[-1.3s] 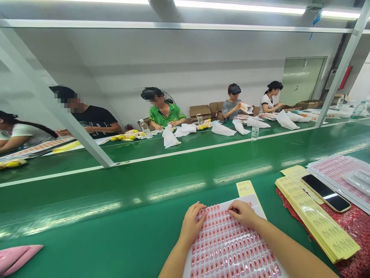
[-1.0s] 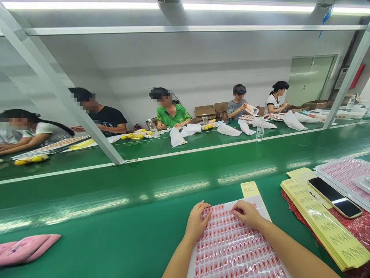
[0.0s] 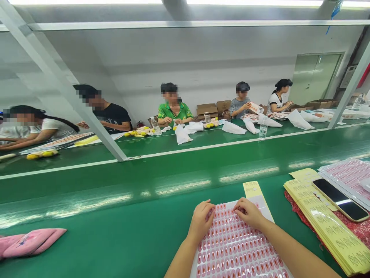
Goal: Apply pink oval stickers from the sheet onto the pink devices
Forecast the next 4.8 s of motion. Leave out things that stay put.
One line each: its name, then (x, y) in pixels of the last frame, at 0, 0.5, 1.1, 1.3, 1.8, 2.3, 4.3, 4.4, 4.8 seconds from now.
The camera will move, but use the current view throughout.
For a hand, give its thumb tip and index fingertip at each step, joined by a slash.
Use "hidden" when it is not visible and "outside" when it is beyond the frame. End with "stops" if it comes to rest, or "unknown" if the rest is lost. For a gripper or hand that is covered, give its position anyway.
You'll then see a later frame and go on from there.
left hand: (214, 212)/(217, 209) (209, 208)/(212, 207) (209, 208)/(212, 207) (209, 208)/(213, 207) (211, 208)/(214, 204) (211, 207)/(216, 204) (201, 200)/(203, 196) (202, 202)/(204, 197) (202, 206)/(206, 199)
right hand: (237, 212)/(233, 213) (237, 209)/(234, 211) (238, 208)/(234, 209) (238, 207)/(235, 209) (238, 207)/(236, 209) (238, 207)/(236, 208) (240, 206)/(240, 203) (240, 207)/(239, 204) (239, 207)/(238, 207)

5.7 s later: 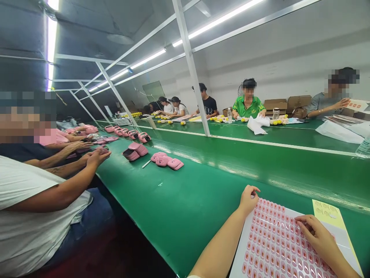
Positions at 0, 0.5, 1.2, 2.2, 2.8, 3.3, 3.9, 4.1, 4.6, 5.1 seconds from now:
white sheet of pink oval stickers: (287, 260) (287, 260) outside (272, 243) (280, 249) (272, 244) stops
left hand: (254, 197)/(260, 193) (254, 196)/(260, 194) (256, 208)/(258, 193) (240, 186)/(242, 180) (257, 211)/(265, 202) (272, 225)/(271, 211) (276, 237)/(275, 219) (276, 237)/(275, 220) (273, 237)/(275, 223) (273, 236)/(276, 223)
right hand: (296, 222)/(294, 222) (297, 222)/(294, 222) (298, 221)/(293, 219) (303, 221)/(297, 220) (311, 217)/(305, 218) (291, 235)/(286, 223) (282, 245)/(282, 223) (282, 245)/(281, 223) (283, 244)/(280, 223) (283, 244)/(280, 229)

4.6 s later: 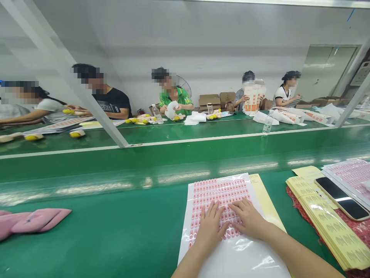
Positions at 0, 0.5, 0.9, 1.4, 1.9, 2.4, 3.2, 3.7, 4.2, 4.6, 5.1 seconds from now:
left hand: (225, 223)/(225, 209) (225, 222)/(226, 210) (226, 224)/(230, 215) (228, 223)/(233, 226) (224, 218)/(228, 220) (223, 220)/(227, 216) stops
right hand: (233, 224)/(228, 208) (233, 224)/(229, 213) (232, 224)/(230, 216) (233, 221)/(234, 224) (234, 219)/(231, 213) (235, 221)/(231, 213) (237, 214)/(234, 208) (235, 218)/(230, 208) (235, 218)/(232, 211) (236, 217)/(232, 209) (238, 214)/(234, 209)

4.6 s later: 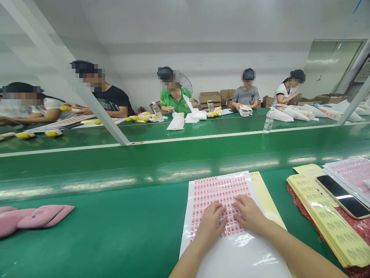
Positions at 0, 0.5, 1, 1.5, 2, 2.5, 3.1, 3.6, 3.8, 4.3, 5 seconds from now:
left hand: (225, 218)/(227, 213) (224, 218)/(227, 212) (211, 209)/(211, 199) (199, 205)/(202, 197) (204, 214)/(206, 195) (204, 204)/(206, 198) (206, 205)/(206, 197) (204, 209)/(210, 207) (203, 207)/(209, 206) stops
right hand: (237, 215)/(232, 206) (238, 211)/(235, 206) (236, 210)/(233, 198) (239, 208)/(235, 197) (239, 207)/(233, 195) (239, 198)/(232, 193) (241, 195)/(236, 192) (241, 196)/(235, 191) (241, 196)/(235, 191) (239, 197)/(233, 191) (238, 200)/(232, 190)

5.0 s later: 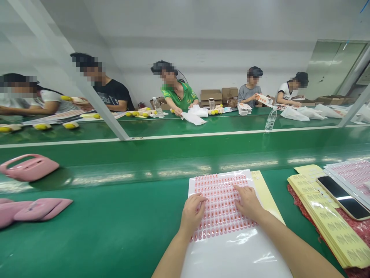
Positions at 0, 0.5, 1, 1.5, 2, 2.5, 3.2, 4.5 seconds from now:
left hand: (202, 203)/(208, 203) (205, 206)/(211, 199) (202, 204)/(208, 196) (199, 206)/(208, 202) (197, 207)/(207, 204) (195, 206)/(204, 203) (200, 205)/(208, 203) (200, 206)/(208, 199)
right hand: (238, 199)/(232, 189) (237, 198)/(233, 190) (232, 202)/(232, 195) (230, 203)/(228, 196) (230, 203)/(228, 194) (230, 205)/(228, 197) (231, 201)/(231, 198) (233, 197)/(232, 191)

